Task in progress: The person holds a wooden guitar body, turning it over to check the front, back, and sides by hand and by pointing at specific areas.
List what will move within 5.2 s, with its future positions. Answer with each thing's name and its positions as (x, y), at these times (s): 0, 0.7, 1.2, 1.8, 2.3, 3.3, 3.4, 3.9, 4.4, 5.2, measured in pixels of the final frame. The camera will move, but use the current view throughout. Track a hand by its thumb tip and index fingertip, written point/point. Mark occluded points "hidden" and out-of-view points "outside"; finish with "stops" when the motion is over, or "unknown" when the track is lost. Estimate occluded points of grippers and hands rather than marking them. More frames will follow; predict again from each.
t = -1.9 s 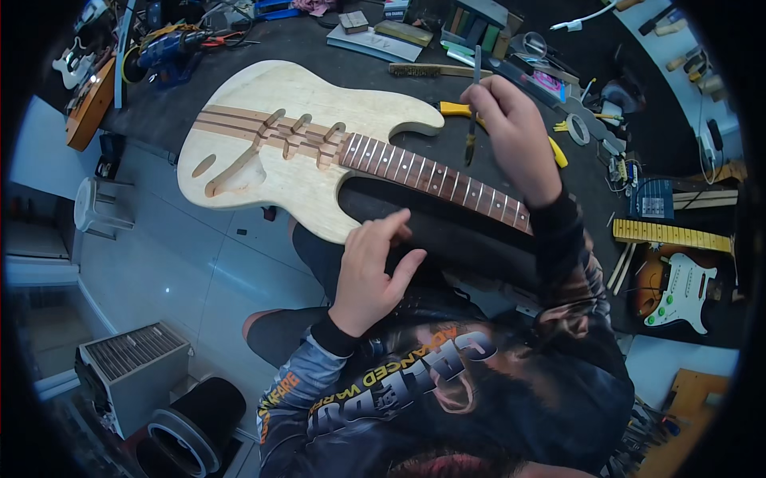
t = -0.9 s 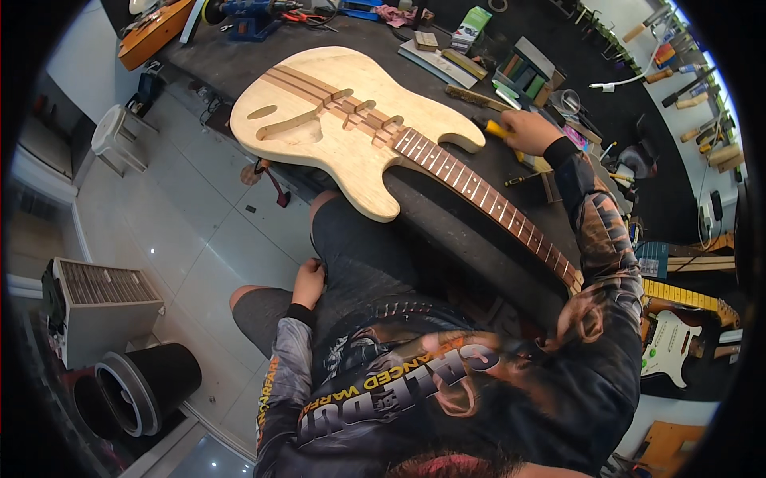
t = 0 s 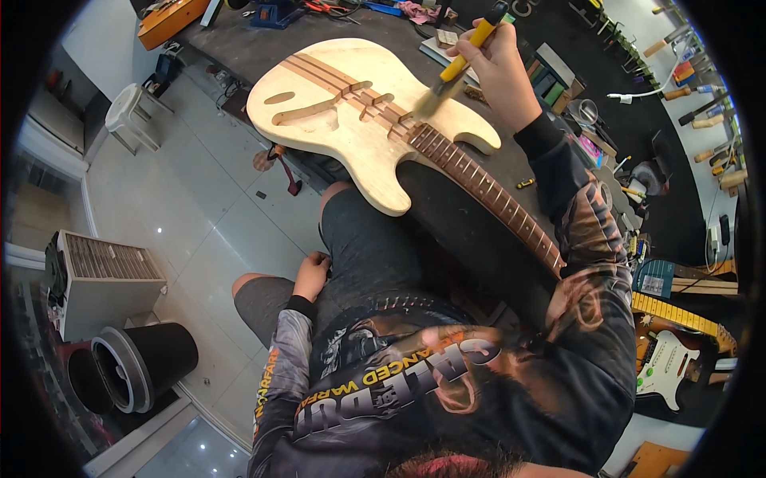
yellow-handled paintbrush: (455, 69) (431, 88) (477, 72) (514, 123) (504, 96) (522, 125) stops
left hand: (328, 255)/(330, 257) (329, 255)/(330, 257) (328, 256)/(331, 256) (326, 257)/(330, 256) (326, 257)/(331, 257) (301, 278)/(303, 274) (320, 269)/(318, 274) (462, 202)/(497, 170) (461, 198)/(490, 180) (454, 193)/(481, 179)
right hand: (458, 43)/(474, 24) (431, 63)/(448, 45) (471, 52)/(484, 32) (517, 100)/(533, 75) (505, 99)/(495, 74) (446, 261)/(449, 260) (454, 263)/(458, 262) (443, 268)/(446, 268) stops

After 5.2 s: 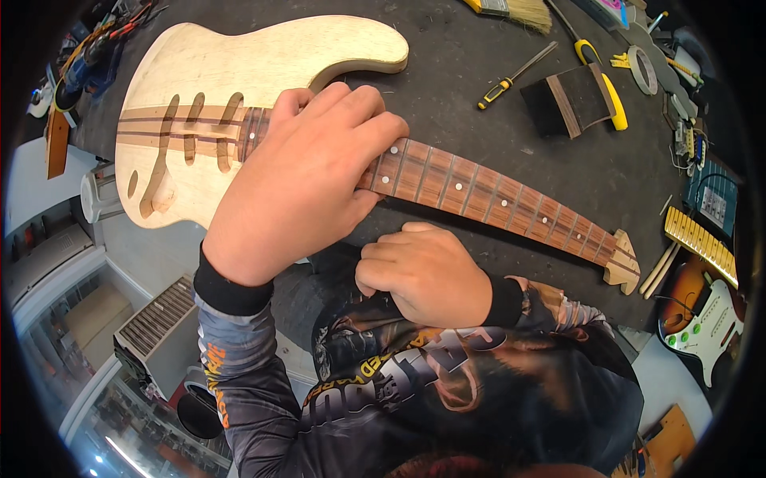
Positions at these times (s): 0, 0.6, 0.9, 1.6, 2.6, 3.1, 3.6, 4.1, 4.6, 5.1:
unfinished wooden electric guitar: (227, 133) (228, 131) (227, 131) (228, 133) (41, 256) (217, 381) (255, 365) (254, 355) (250, 355) (247, 357)
left hand: (357, 178)/(395, 134) (352, 188)/(389, 136) (354, 191)/(390, 141) (395, 162)/(403, 143) unknown
right hand: (384, 280)/(380, 286) (379, 287)/(378, 278) (378, 283)/(373, 279) (388, 273)/(369, 273) (377, 250)/(367, 250) (311, 270)/(307, 273) (290, 306)/(296, 290) (289, 288)/(297, 276) (289, 283)/(299, 278) (292, 280)/(299, 276)

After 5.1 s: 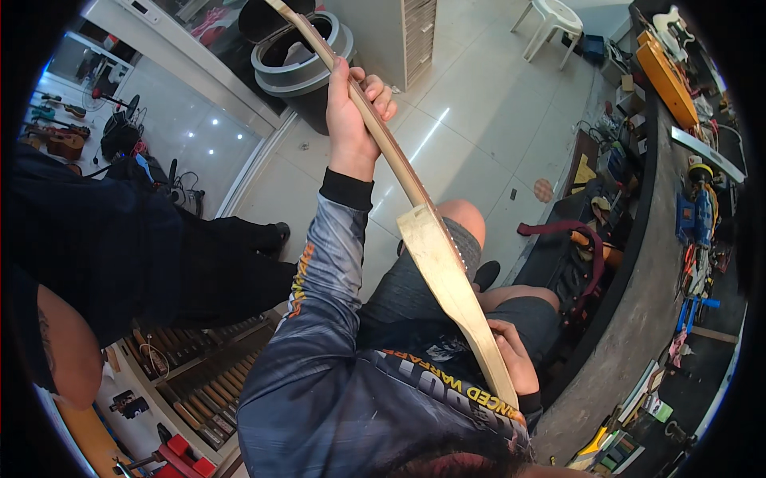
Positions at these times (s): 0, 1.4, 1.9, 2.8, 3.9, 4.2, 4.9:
unfinished wooden electric guitar: (437, 239) (488, 214) (486, 215) (488, 222) (484, 213) (490, 212) (482, 210)
left hand: (332, 58)/(365, 71) (466, 175)/(466, 158) (464, 172)/(451, 152) (484, 202)/(490, 172) (467, 154)/(459, 141) (504, 218)/(467, 174) (435, 252)/(437, 212)
right hand: (499, 334)/(488, 325) (569, 315)/(589, 284) (563, 318)/(587, 283) stops

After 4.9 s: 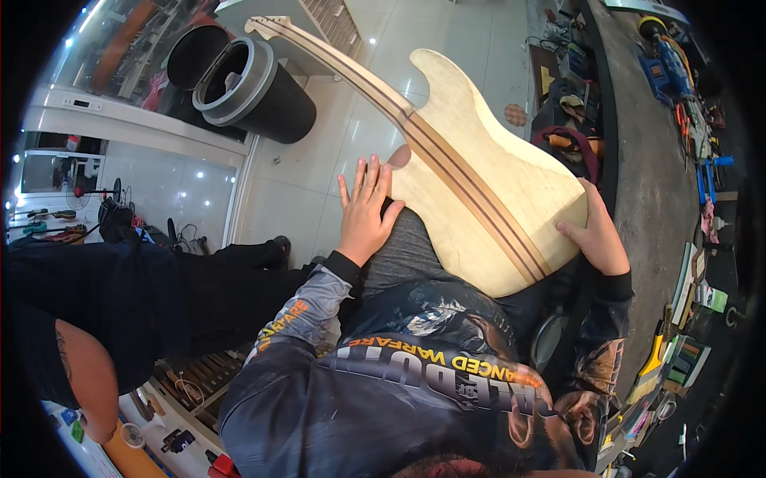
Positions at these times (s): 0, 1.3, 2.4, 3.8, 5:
unfinished wooden electric guitar: (429, 141) (392, 205) (381, 168) (489, 186) (536, 204)
left hand: (403, 201)/(388, 162) (334, 186)/(367, 175) (353, 146)/(369, 127) (364, 219)/(326, 141) (374, 229)/(434, 205)
right hand: (564, 223)/(577, 177) (476, 367)/(480, 312) (530, 324)/(536, 273) (556, 172)/(565, 130) (618, 138)/(632, 113)

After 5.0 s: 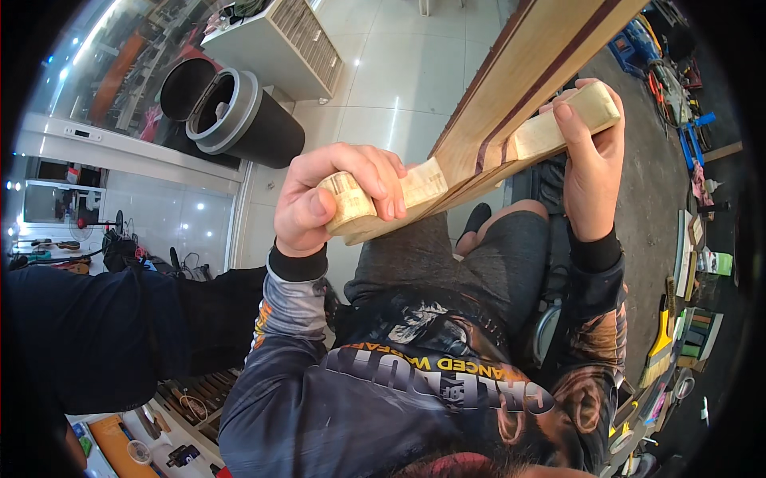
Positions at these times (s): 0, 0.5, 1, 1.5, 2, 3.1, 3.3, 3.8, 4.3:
left hand: (313, 211)/(376, 191) (334, 198)/(362, 193) (332, 176)/(367, 165) (299, 180)/(382, 183) (305, 171)/(383, 182) (295, 175)/(352, 150) (286, 177)/(347, 149) (286, 178)/(349, 155) (386, 230)/(421, 200)
right hand: (561, 102)/(577, 78) (562, 103)/(578, 78) (564, 105)/(578, 78) (564, 103)/(576, 78) (566, 103)/(577, 79) (564, 107)/(580, 80) (560, 108)/(576, 81) (561, 107)/(577, 80) (577, 104)/(584, 87)

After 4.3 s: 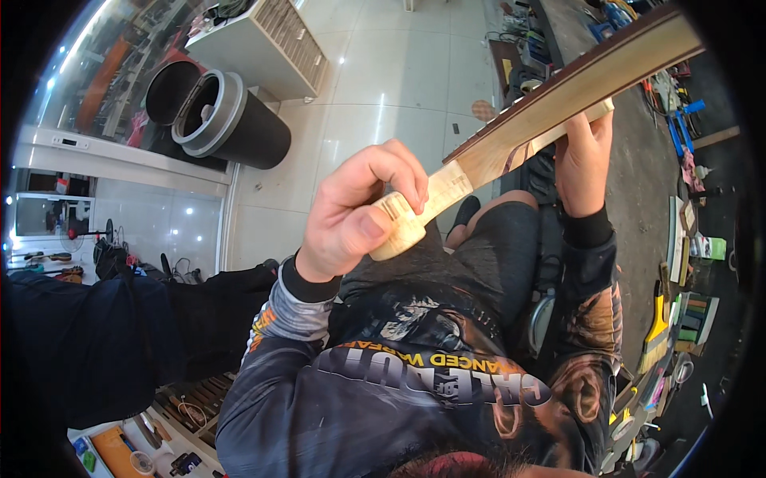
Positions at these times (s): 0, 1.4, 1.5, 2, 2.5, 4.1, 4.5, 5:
unfinished wooden electric guitar: (479, 173) (417, 115) (400, 119) (357, 145) (427, 134) (494, 180) (515, 179) (500, 165)
left hand: (376, 223)/(411, 193) (314, 69)/(313, 31) (300, 71)/(299, 34) (264, 92)/(261, 54) (344, 152)/(324, 112) (396, 248)/(397, 237) (386, 241)/(390, 235) (368, 238)/(369, 226)
right hand: (567, 94)/(573, 77) (522, 109)/(554, 64) (511, 125)/(548, 67) (458, 189)/(498, 104) (547, 102)/(562, 67) (604, 135)/(592, 107) (614, 141)/(601, 109) (611, 140)/(596, 95)

